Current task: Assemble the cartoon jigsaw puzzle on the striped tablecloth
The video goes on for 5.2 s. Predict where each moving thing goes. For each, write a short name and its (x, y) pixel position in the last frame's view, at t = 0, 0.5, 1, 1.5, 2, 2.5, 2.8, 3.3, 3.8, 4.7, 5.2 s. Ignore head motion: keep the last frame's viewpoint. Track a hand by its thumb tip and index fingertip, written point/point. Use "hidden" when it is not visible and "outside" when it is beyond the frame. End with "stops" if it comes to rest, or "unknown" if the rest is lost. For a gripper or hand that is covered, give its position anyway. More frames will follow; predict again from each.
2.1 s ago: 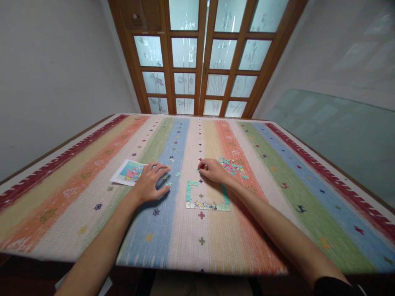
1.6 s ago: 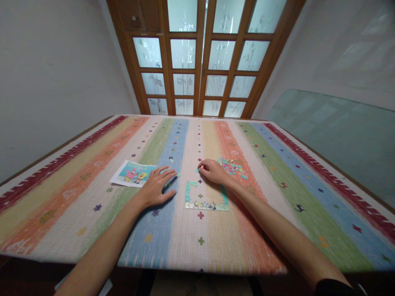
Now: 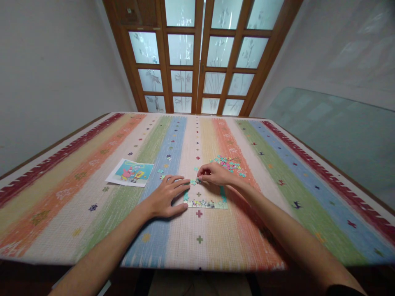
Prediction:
turquoise puzzle piece: (198, 181) (197, 182) (195, 174) (188, 170) stops
turquoise and green puzzle piece: (163, 177) (163, 177) (163, 177) (163, 177) (163, 177) (163, 177) (163, 177) (171, 175) (198, 180) stops
left hand: (186, 206)/(193, 190) (186, 207)/(193, 192) (161, 187)/(164, 180) (163, 179)/(159, 180) (162, 178)/(161, 178) (160, 180)/(162, 177) (163, 179)/(161, 179) (170, 175)/(168, 175) (196, 179)/(196, 180) (188, 182)/(189, 183) (190, 185)/(193, 185)
right hand: (199, 178)/(198, 180) (198, 180)/(197, 183) (197, 172)/(195, 173) (189, 169)/(187, 170) (210, 169)/(210, 171) (224, 169)/(223, 170) (223, 170)/(223, 172) (216, 176)/(215, 177) (201, 187)/(198, 181) (199, 185)/(200, 183) (198, 186)/(199, 183)

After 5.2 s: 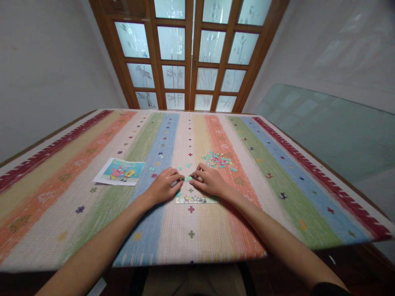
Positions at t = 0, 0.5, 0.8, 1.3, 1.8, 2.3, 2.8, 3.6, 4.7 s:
left hand: (182, 182)/(186, 181) (184, 184)/(189, 182) (184, 184)/(189, 181) (185, 184)/(189, 181) (185, 185)/(188, 181) (186, 185)/(190, 182) (177, 173)/(179, 170) (179, 170)/(179, 169) (155, 184)/(154, 179)
right hand: (190, 182)/(192, 180) (192, 181)/(192, 180) (193, 180)/(192, 179) (192, 180)/(191, 179) (196, 178)/(192, 179) (197, 180)/(192, 181) (199, 175)/(193, 176) (204, 173)/(199, 174) (205, 171)/(202, 173)

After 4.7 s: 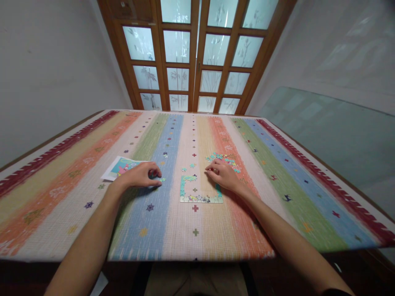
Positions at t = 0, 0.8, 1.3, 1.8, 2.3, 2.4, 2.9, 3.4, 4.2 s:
turquoise puzzle piece with white patch: (165, 155) (166, 156) (166, 157) (169, 162) (195, 175) (196, 177) (196, 178) (198, 179) hidden
left hand: (160, 182)/(158, 178) (168, 163)/(169, 157) (168, 164)/(169, 162) (170, 164)/(171, 158) (194, 176)/(194, 168) (196, 177)/(196, 170) (197, 177)/(196, 170) (185, 176)/(190, 176) (189, 180)/(192, 181)
right hand: (209, 171)/(205, 173) (210, 171)/(208, 174) (209, 172)/(207, 175) (208, 173)/(206, 175) (199, 182)/(195, 176) (198, 184)/(194, 179) (198, 184)/(194, 179) (196, 188)/(197, 186) (201, 188)/(203, 184)

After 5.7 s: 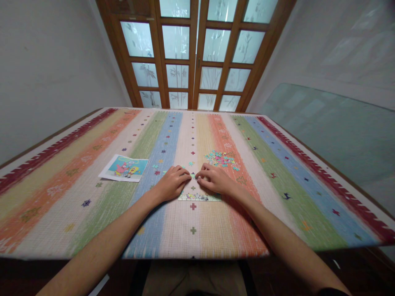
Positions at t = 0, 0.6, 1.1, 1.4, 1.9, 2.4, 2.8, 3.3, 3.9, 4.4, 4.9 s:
turquoise puzzle piece: (182, 168) (182, 168) (182, 168) (182, 168) (182, 168) (182, 168) (184, 169) (196, 174) (200, 176) stops
left hand: (189, 181)/(193, 182) (188, 181)/(192, 182) (175, 169)/(180, 168) (153, 160)/(158, 159) (172, 170)/(172, 165) (181, 169)/(180, 168) (181, 169)/(181, 170) (194, 174)/(194, 173) (188, 178)/(191, 174) (189, 182)/(194, 177) (191, 185)/(195, 183)
right hand: (200, 180)/(196, 180) (201, 180)/(196, 181) (209, 173)/(207, 175) (214, 171)/(211, 173) (214, 170)/(212, 173) (213, 171)/(211, 173) (209, 173)/(207, 175) (199, 181)/(195, 173) (202, 180)/(201, 177) stops

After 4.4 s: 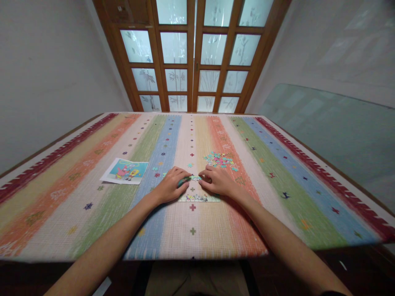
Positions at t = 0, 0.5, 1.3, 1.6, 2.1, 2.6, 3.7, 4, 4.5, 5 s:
turquoise and green puzzle piece: (164, 175) (164, 175) (164, 175) (164, 175) (165, 175) (165, 174) hidden hidden (172, 171) (183, 172)
left hand: (188, 183)/(193, 178) (190, 186)/(194, 184) (191, 186)/(194, 185) (191, 186)/(194, 185) (172, 176)/(176, 173) (163, 177)/(163, 176) (169, 175)/(170, 172) (170, 175)/(170, 173) (171, 174)/(171, 172) (181, 173)/(181, 172)
right hand: (201, 182)/(200, 179) (200, 180)/(199, 179) (202, 180)/(198, 181) (203, 182)/(197, 182) (209, 173)/(204, 174) (212, 172)/(209, 173) (213, 171)/(210, 173) (213, 171)/(210, 173) (212, 172)/(210, 175) (200, 178)/(197, 173)

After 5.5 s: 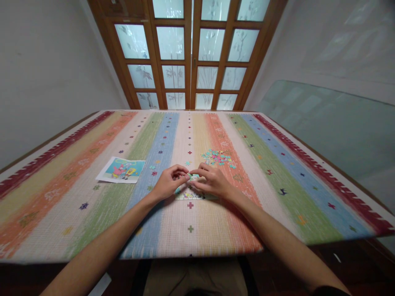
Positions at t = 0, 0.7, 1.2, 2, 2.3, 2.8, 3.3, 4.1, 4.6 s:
turquoise and green puzzle piece: (190, 177) (200, 174) stops
left hand: (190, 178)/(188, 175) (185, 179)/(189, 180) (185, 180)/(188, 181) (185, 181)/(189, 183) (184, 181)/(189, 183) (185, 181)/(189, 183) (185, 181)/(189, 183) (165, 170)/(172, 167) (148, 172)/(153, 167)
right hand: (193, 181)/(189, 176) (203, 177)/(201, 173) (203, 178)/(202, 178) (203, 178)/(200, 177) (202, 178)/(200, 178) (202, 178)/(201, 179) (203, 178)/(202, 179) (214, 175)/(209, 177) (212, 175)/(209, 177)

